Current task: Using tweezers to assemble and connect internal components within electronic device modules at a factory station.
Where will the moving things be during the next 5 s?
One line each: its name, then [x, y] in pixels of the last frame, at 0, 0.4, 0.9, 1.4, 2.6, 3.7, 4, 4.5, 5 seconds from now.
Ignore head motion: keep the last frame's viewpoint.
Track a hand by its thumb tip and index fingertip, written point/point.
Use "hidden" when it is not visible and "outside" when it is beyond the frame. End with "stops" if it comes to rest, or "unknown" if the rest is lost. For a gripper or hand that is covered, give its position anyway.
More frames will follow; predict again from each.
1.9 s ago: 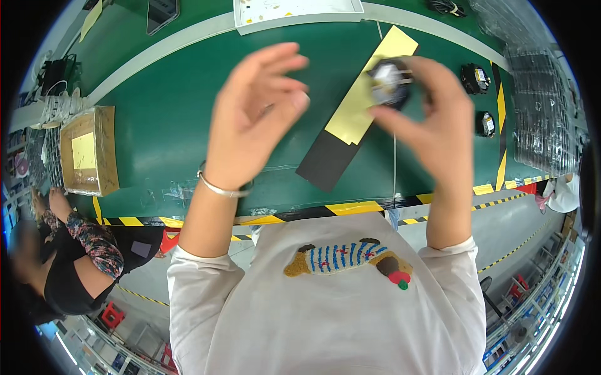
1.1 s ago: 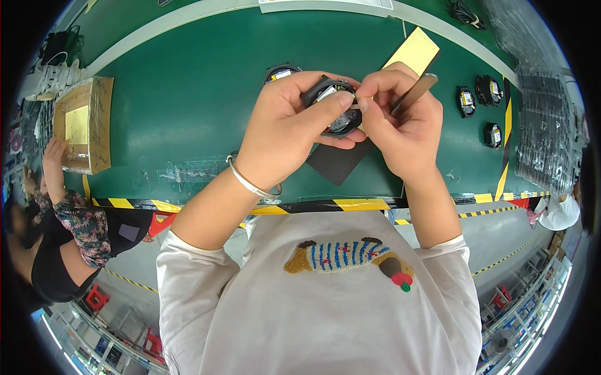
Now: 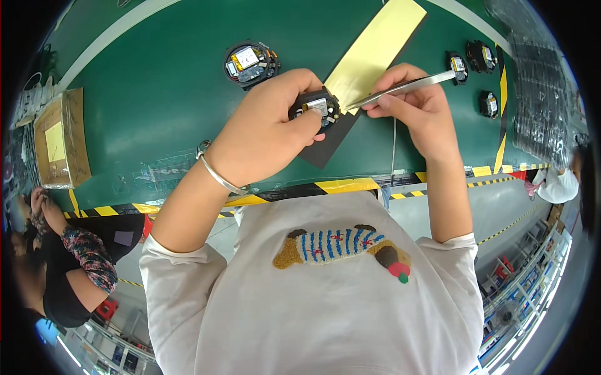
metal tweezers: [402, 89] [413, 86] [407, 48] [400, 50] [360, 122] [368, 133] [371, 127] [372, 132] [375, 127]
round black watch module: [316, 111] [317, 112] [297, 72] [298, 74] [286, 77] [294, 80] stops
left hand: [318, 112]/[326, 103] [317, 113]/[324, 103] [304, 59]/[316, 49] [308, 59]/[317, 51] [288, 52]/[313, 46] [290, 55]/[320, 51] [294, 60]/[321, 51] [302, 58]/[325, 50] [300, 62]/[324, 53]
right hand: [382, 96]/[382, 87] [401, 88]/[399, 80] [416, 47]/[400, 34] [416, 47]/[400, 37] [338, 128]/[351, 124] [347, 124]/[366, 139] [352, 122]/[370, 133] [354, 126]/[362, 115] [354, 125]/[372, 128]

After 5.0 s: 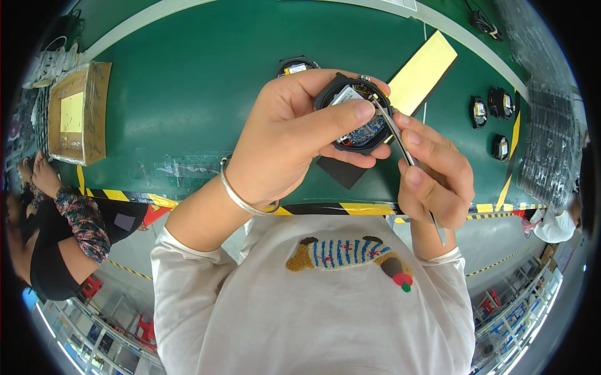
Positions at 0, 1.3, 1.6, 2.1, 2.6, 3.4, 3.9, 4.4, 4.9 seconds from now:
metal tweezers: [411, 165] [491, 138] [482, 138] [458, 139] [412, 142] [439, 137] [433, 131] [429, 128] [458, 109]
round black watch module: [354, 113] [274, 68] [308, 73] stops
round black watch module: [478, 112] [478, 112] [478, 112] [413, 104] [353, 104] [351, 110] [364, 158] [364, 180] [363, 124]
left hand: [363, 98]/[379, 89] [272, 56]/[274, 40] [301, 59]/[292, 36] [385, 116]/[388, 68] [358, 89]/[372, 77] [367, 103]/[374, 92] [373, 161]/[386, 150] [356, 185]/[370, 174] [370, 128]/[382, 105]
right hand: [392, 160]/[410, 167] [472, 124]/[495, 121] [468, 119]/[489, 116] [397, 125]/[437, 86] [373, 119]/[382, 100] [385, 119]/[387, 109] outside [412, 131]/[414, 123] [457, 108]/[451, 97]

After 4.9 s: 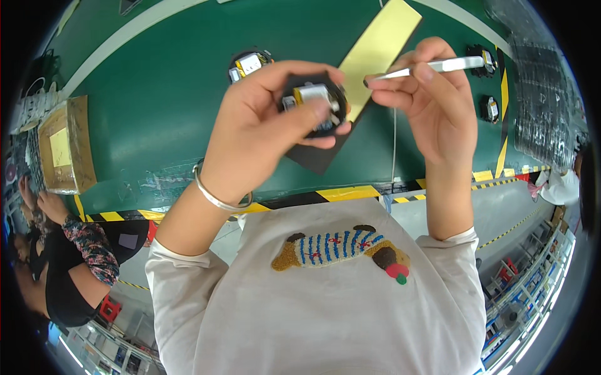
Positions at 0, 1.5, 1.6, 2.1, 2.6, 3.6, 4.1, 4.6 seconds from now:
metal tweezers: [423, 68] [362, 144] [354, 142] [361, 139] [365, 140] [354, 141] [417, 136] [504, 114]
round black watch module: [314, 105] [281, 95] [280, 96] [286, 96] [290, 98] [280, 97] [271, 90] [178, 66]
left hand: [323, 107]/[336, 82] [292, 74]/[310, 57] [289, 74]/[310, 59] [282, 74]/[313, 61] [294, 83]/[320, 67] [293, 80]/[312, 60] [285, 73]/[302, 58] [172, 61]/[173, 47]
right hand: [421, 67]/[411, 58] [341, 137]/[355, 135] [331, 138]/[343, 132] [333, 134]/[350, 130] [337, 130]/[361, 141] [333, 132]/[352, 143] [406, 133]/[427, 138] [480, 108]/[503, 112]

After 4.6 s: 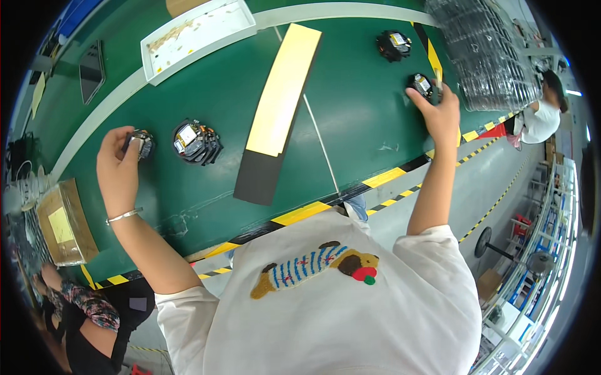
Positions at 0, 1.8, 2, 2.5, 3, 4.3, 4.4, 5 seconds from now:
metal tweezers: [439, 84] [280, 100] [274, 94] [302, 108] [323, 119] [311, 88] [299, 91] [274, 95]
round black watch module: [139, 144] [155, 142] stops
round black watch module: [421, 86] [223, 146] [224, 147] [260, 192] [265, 192] [250, 164] [220, 147] [210, 145]
left hand: [134, 141]/[132, 128] [227, 132]/[238, 116] [227, 132]/[241, 119] [273, 196]/[277, 186] [267, 199]/[267, 190] [260, 164]/[263, 146] [227, 142]/[230, 118] [211, 138]/[215, 111]
right hand: [413, 90]/[440, 82] [249, 133]/[250, 126] [250, 131]/[250, 124] [238, 5]/[245, 1] [307, 131]/[308, 124] [307, 88]/[300, 80] [301, 88]/[289, 77] [284, 87]/[266, 82]

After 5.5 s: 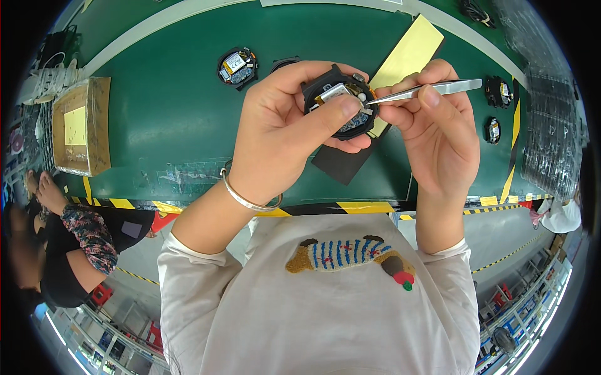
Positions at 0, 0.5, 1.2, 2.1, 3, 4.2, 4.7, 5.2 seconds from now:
metal tweezers: [424, 92] [424, 90] [423, 91] [423, 90] [456, 147] [437, 127] [443, 120] [416, 138]
round black watch module: [340, 103] [340, 104] [338, 102] [337, 102] [339, 103] [323, 106] [326, 109] [312, 102]
left hand: [348, 100]/[355, 69] [352, 102]/[356, 70] [349, 98]/[355, 68] [349, 98]/[352, 66] [351, 94]/[354, 69] [348, 102]/[348, 70] [348, 102]/[350, 72] [333, 80]/[342, 70]
right hand: [436, 89]/[421, 74] [438, 90]/[423, 75] [436, 90]/[422, 74] [437, 89]/[422, 73] [441, 142]/[458, 120] [374, 120]/[386, 97] [393, 104]/[389, 95] [405, 137]/[421, 134]

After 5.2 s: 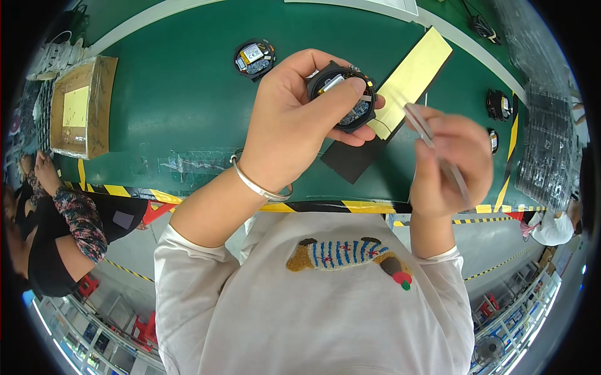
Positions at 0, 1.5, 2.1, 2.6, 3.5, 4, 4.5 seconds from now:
metal tweezers: [430, 141] [460, 159] hidden hidden [431, 133] [438, 127] [426, 103]
round black watch module: [342, 97] [338, 98] [248, 55] [254, 56] stops
round black watch module: [493, 141] [493, 141] [489, 140] [415, 126] [361, 99] [358, 105] [348, 96]
left hand: [359, 79]/[364, 71] [359, 93]/[371, 77] [252, 46]/[249, 32] [392, 125]/[399, 79] [377, 103]/[379, 83] [376, 104]/[378, 91] [359, 85]/[368, 69]
right hand: [420, 139]/[435, 137] [462, 157]/[473, 152] [482, 142]/[501, 143] [407, 150]/[440, 103] [390, 122]/[398, 105] [399, 114]/[403, 105] [378, 102]/[385, 86]

